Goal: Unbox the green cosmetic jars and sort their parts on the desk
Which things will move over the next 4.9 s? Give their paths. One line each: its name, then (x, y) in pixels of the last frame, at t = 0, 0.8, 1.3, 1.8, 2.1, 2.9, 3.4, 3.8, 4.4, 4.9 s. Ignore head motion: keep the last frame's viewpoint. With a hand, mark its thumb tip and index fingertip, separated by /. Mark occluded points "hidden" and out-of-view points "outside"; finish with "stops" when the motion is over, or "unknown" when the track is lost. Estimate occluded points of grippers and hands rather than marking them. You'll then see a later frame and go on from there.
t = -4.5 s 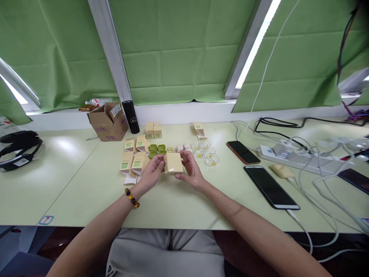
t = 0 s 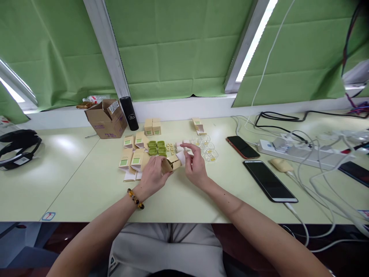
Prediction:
tan product carton with green label: (171, 162) (171, 159) (170, 157) (168, 156) (165, 156) (160, 156) (152, 147) (155, 145) (165, 152) (176, 150)
green square jar base: hidden hidden (167, 158) (166, 157) (166, 157) (174, 156) (178, 159) (176, 165) stops
clear plastic jar cover: hidden hidden hidden hidden hidden (174, 160) (178, 163) (176, 168) stops
left hand: (170, 170)/(166, 160) (166, 167)/(168, 150) (164, 165)/(165, 147) (163, 164)/(165, 147) (161, 163)/(166, 147) (157, 163)/(171, 151) (150, 155)/(149, 141) (157, 156)/(144, 140) (158, 155)/(167, 154) (162, 159)/(163, 147)
right hand: (187, 153)/(185, 145) (188, 158)/(175, 156) (183, 160)/(175, 160) (182, 163)/(174, 161) (181, 162)/(175, 157) (180, 154)/(182, 156) (181, 153)/(184, 156) (179, 160)/(178, 160) (177, 159)/(172, 154) (180, 155)/(178, 151)

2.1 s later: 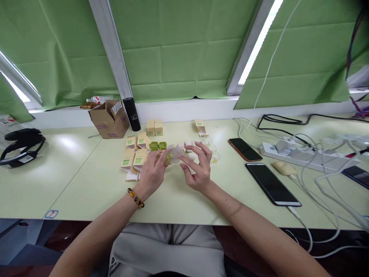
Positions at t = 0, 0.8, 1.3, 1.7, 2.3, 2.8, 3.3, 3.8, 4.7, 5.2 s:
tan product carton with green label: (168, 157) (162, 156) (155, 148) (158, 146) (168, 153) (179, 151) (177, 150) (174, 153) (177, 152) (176, 157)
green square jar base: (169, 158) (176, 157) (181, 160) (178, 166) stops
clear plastic jar cover: hidden (176, 161) (181, 164) (178, 170) (179, 172) (179, 172) (179, 172) hidden hidden hidden
left hand: (163, 164)/(169, 148) (159, 163)/(173, 152) (153, 156)/(152, 142) (159, 157)/(147, 140) (161, 155)/(169, 155) (165, 159)/(166, 148) (171, 164)/(166, 150) (171, 165)/(165, 152) (168, 164)/(168, 153) (177, 172)/(169, 154)
right hand: (183, 163)/(177, 158) (182, 155)/(184, 157) (183, 155)/(186, 157) (181, 162)/(180, 161) (179, 160)/(175, 156) (183, 156)/(180, 152) (179, 158)/(180, 152) (174, 162)/(179, 155) (179, 157)/(178, 154) (181, 154)/(178, 152)

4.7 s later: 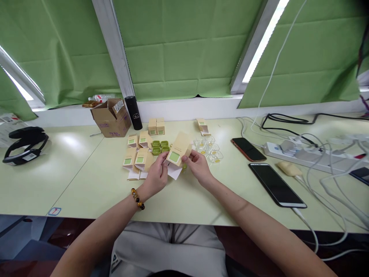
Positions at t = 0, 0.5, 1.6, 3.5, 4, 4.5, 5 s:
tan product carton with green label: (179, 152) (179, 156) (178, 169) (187, 126) (187, 125) (191, 123) (194, 123)
left hand: (170, 163)/(170, 152) (179, 171)/(171, 153) (161, 163)/(164, 166) (186, 126)/(182, 130) (186, 137)/(188, 135) (193, 138)/(194, 139) (191, 131)/(193, 125)
right hand: (181, 156)/(180, 153) (183, 153)/(180, 151) (183, 163)/(185, 152) (186, 167)/(183, 170) (183, 168)/(181, 171) (184, 169)/(183, 173) (195, 150)/(193, 157)

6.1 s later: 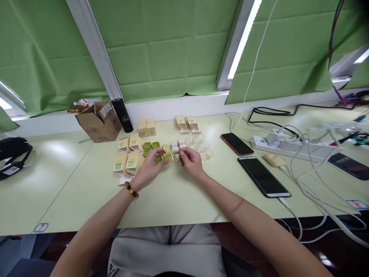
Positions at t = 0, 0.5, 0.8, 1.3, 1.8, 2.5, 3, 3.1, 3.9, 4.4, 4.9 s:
green square jar base: (168, 157) (169, 153) (168, 153) (167, 154) (163, 155) (162, 156) (163, 163) (164, 163) (176, 154) (181, 153) (183, 152)
clear plastic jar cover: (170, 160) (171, 155) (169, 154) (171, 157) (166, 158) (162, 160) (161, 166) (160, 166) (157, 160) (160, 158) (170, 171)
pale pink inner jar: hidden hidden hidden hidden hidden hidden hidden hidden (171, 156) (176, 154) (178, 153)
left hand: (167, 158)/(165, 152) (166, 153)/(166, 149) (161, 154)/(163, 146) (166, 161)/(164, 150) (162, 161)/(165, 153) (166, 163)/(158, 155) (168, 166)/(161, 160) (169, 167)/(162, 159) (163, 162)/(158, 153) (166, 163)/(159, 151) (176, 180)/(165, 167)
right hand: (179, 151)/(178, 154) (177, 154)/(172, 151) (177, 154)/(173, 150) (169, 162)/(175, 149) (169, 167)/(176, 155) (170, 165)/(171, 155) (170, 162)/(172, 162) (170, 160)/(173, 162) (180, 151)/(183, 154) (184, 148)/(186, 151) (186, 147)/(189, 151)

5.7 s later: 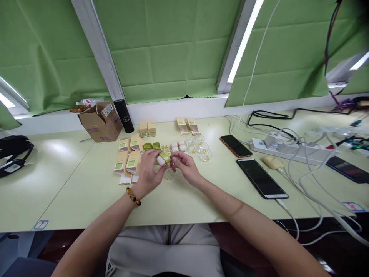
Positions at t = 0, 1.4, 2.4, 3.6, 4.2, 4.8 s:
green square jar base: (165, 158) (151, 152) (158, 154) (168, 157) stops
clear plastic jar cover: (169, 175) (199, 155) (195, 156) hidden hidden hidden
pale pink inner jar: (161, 160) (149, 152) (155, 154) (166, 159) stops
left hand: (168, 164)/(162, 152) (156, 153)/(150, 148) (159, 154)/(162, 152) (169, 165)/(166, 153) (165, 156)/(165, 160) (165, 163)/(166, 154)
right hand: (172, 158)/(171, 161) (198, 154)/(197, 157) (190, 156)/(186, 146) (170, 157)/(171, 155) (166, 166)/(167, 152) (168, 161)/(168, 152)

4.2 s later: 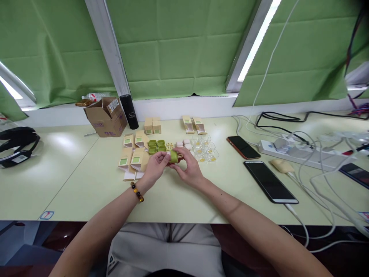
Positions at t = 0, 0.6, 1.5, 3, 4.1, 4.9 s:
green square jar base: (174, 157) (175, 155) hidden (194, 143) (197, 141) (185, 150)
pale pink inner jar: (168, 156) (170, 156) (176, 160) (158, 145) (181, 148) hidden
left hand: (171, 153)/(170, 158) (170, 161)/(172, 151) (172, 163)/(177, 155) (156, 145)/(158, 142) (184, 156)/(182, 157) (171, 155)/(174, 147)
right hand: (171, 164)/(173, 150) (174, 159)/(173, 150) (175, 158)/(169, 151) (195, 146)/(195, 136) (197, 144)/(198, 134) (183, 157)/(189, 146)

